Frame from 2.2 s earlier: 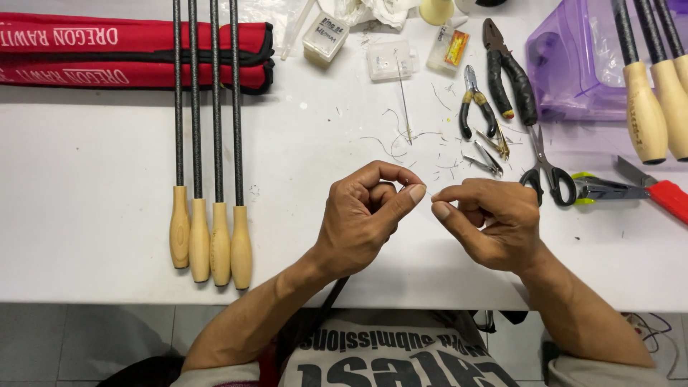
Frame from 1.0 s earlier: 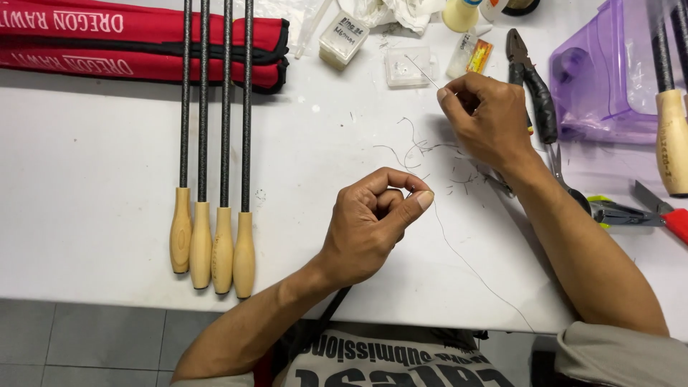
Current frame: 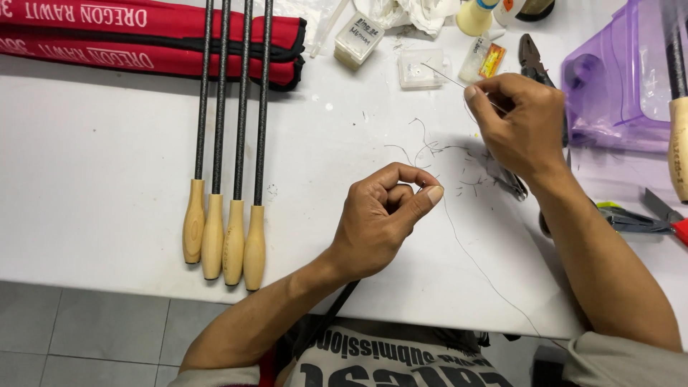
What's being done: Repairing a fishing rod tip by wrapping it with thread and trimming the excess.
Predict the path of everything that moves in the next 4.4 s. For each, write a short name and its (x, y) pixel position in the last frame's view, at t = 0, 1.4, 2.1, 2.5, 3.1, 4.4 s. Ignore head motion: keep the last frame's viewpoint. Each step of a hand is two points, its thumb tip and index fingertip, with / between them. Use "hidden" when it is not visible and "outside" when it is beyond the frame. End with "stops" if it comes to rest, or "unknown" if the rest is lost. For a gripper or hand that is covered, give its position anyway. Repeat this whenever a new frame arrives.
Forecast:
long metal needle: (466, 87) (486, 213) (505, 168) (482, 96) (460, 89) (516, 173)
long thin black thread: (473, 260) (474, 260) (476, 271) (476, 273) (480, 273) (482, 273)
right hand: (470, 88)/(471, 91) (505, 214)/(509, 216) (526, 181)/(523, 186) (489, 94)/(492, 104) (463, 87)/(468, 99) (535, 180)/(533, 188)

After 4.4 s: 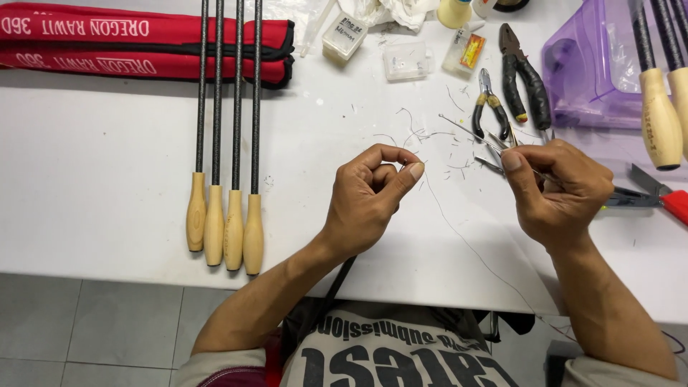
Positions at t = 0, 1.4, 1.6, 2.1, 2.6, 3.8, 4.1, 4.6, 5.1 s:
long metal needle: (489, 144) (481, 178) (471, 181) (465, 180) (468, 178) (469, 181) (474, 175) (473, 178) (503, 133)
long thin black thread: (462, 239) (458, 241) (453, 241) (453, 243) (453, 242) (449, 246) (448, 244) (448, 245) (454, 241)
left hand: (419, 169)/(416, 173) (401, 169)/(395, 142) (403, 169)/(396, 141) (404, 169)/(397, 142) (405, 168)/(399, 143) (405, 165)/(403, 144) stops
right hand: (510, 152)/(510, 161) (504, 184)/(504, 186) (494, 188)/(496, 189) (487, 184)/(488, 188) (490, 183)/(491, 185) (490, 184)/(492, 189) (494, 180)/(494, 185) (494, 183)/(495, 188) (519, 141)/(518, 154)

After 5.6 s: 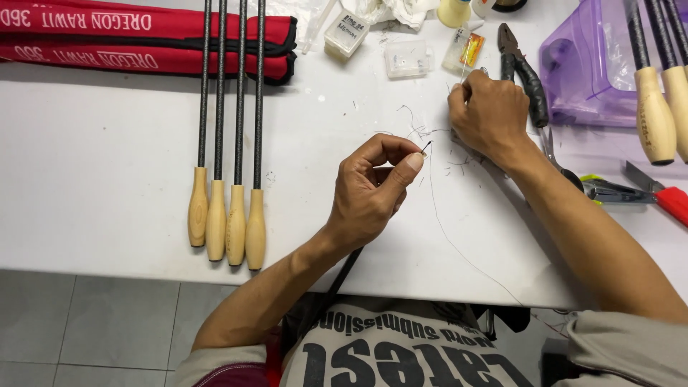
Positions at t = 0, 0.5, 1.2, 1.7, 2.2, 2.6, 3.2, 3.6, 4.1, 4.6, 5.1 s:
black-handled scissors: (555, 167) (555, 167) (556, 169) (554, 193) (550, 189) (478, 219) (454, 200) (470, 169) (502, 203) (510, 199) (510, 199)
black fishing rod with wooden handle: (353, 259) (355, 257) (360, 255) (357, 256) (360, 256) (359, 257) (359, 257) (353, 250) (352, 245) (355, 246) (321, 205)
long thin black thread: (447, 236) (450, 232) (460, 237) (458, 233) (460, 233) (448, 204) (444, 216) (441, 224) stops
left hand: (416, 159)/(419, 155) (420, 157)/(416, 165) (418, 161)/(417, 163) (420, 162)/(419, 163) (423, 163)/(422, 164) (422, 162)/(425, 160) (422, 163)/(426, 159) (407, 150)/(412, 145) (399, 147)/(402, 148) (410, 142)/(411, 144) (374, 47)/(368, 58)
right hand: (459, 89)/(470, 98) (471, 96)/(491, 112) (560, 202)/(580, 183) (557, 217)/(574, 184) (552, 215)/(558, 172) (497, 242)/(444, 220) (469, 208)/(429, 199) (482, 174)/(443, 169) (526, 221)/(509, 185) (347, 266)/(362, 286) (312, 183)/(312, 222)

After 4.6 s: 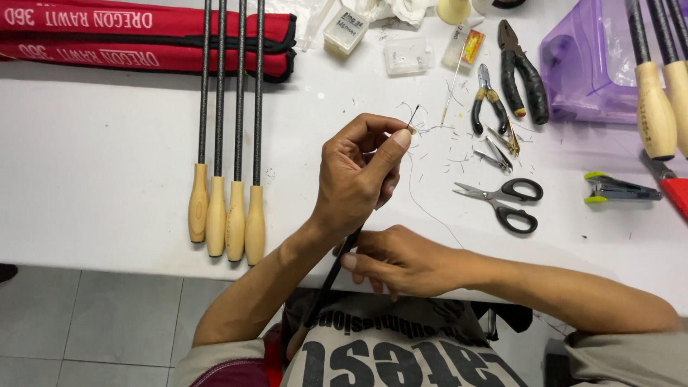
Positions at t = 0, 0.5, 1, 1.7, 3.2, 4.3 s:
black fishing rod with wooden handle: (350, 241) (318, 202) (302, 150) (187, 118) (180, 100) (179, 105)
left hand: (405, 136)/(406, 138) (370, 41)/(364, 53) outside (196, 149)/(195, 136) (184, 119)/(178, 115) (172, 121)/(172, 125)
right hand: (344, 260)/(359, 281) (308, 177)/(308, 217) (296, 101)/(300, 149) (182, 25)/(219, 86) (516, 172)/(496, 184) (665, 73)/(681, 65)

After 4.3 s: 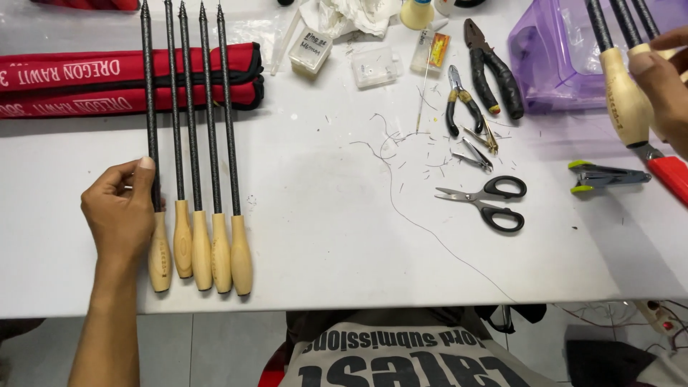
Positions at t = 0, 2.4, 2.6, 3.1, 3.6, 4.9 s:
black fishing rod with wooden handle: (601, 26) (300, 156) (320, 208) (339, 249) (332, 238) (327, 243)
long thin black thread: (426, 229) (426, 229) (426, 229) (426, 229) (426, 229) (398, 227)
left hand: (147, 161)/(150, 164) (304, 30)/(316, 28) (349, 61)/(369, 72) (377, 143)/(403, 153) (368, 127)/(386, 130) (360, 133)/(377, 133)
right hand: (635, 55)/(652, 44) (469, 197)/(425, 195) (513, 328)/(460, 378) (571, 359)/(490, 362) (433, 151)/(427, 148) (405, 228)/(414, 231)

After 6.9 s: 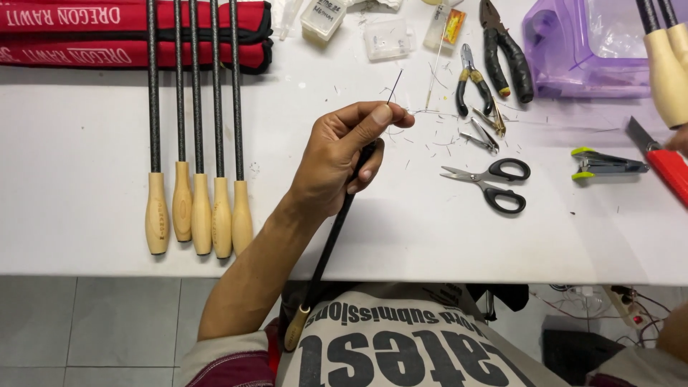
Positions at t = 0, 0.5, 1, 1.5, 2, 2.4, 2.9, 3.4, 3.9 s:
black fishing rod with wooden handle: (343, 213) (353, 236) (347, 235) (345, 245) (338, 264) (336, 268) (324, 278) (327, 279) (341, 256)
long thin black thread: (548, 125) (532, 137) (445, 116) (445, 123) (437, 140) (436, 140) (431, 140) (433, 137) (436, 145)
left hand: (385, 110)/(404, 119) (420, 137)/(436, 145) (408, 131)/(418, 143) (406, 143)/(418, 139) (422, 152)/(428, 147) (424, 153)/(427, 144) (419, 152)/(414, 117) (418, 151)/(426, 127) (413, 144)/(424, 123)
right hand: (642, 128)/(661, 65) (472, 151)/(453, 110) (468, 122)/(461, 124) (479, 124)/(469, 125) (460, 147)/(455, 144) (451, 150)/(448, 151) (445, 141)/(441, 148) (446, 138)/(436, 141) (448, 152)/(447, 104)

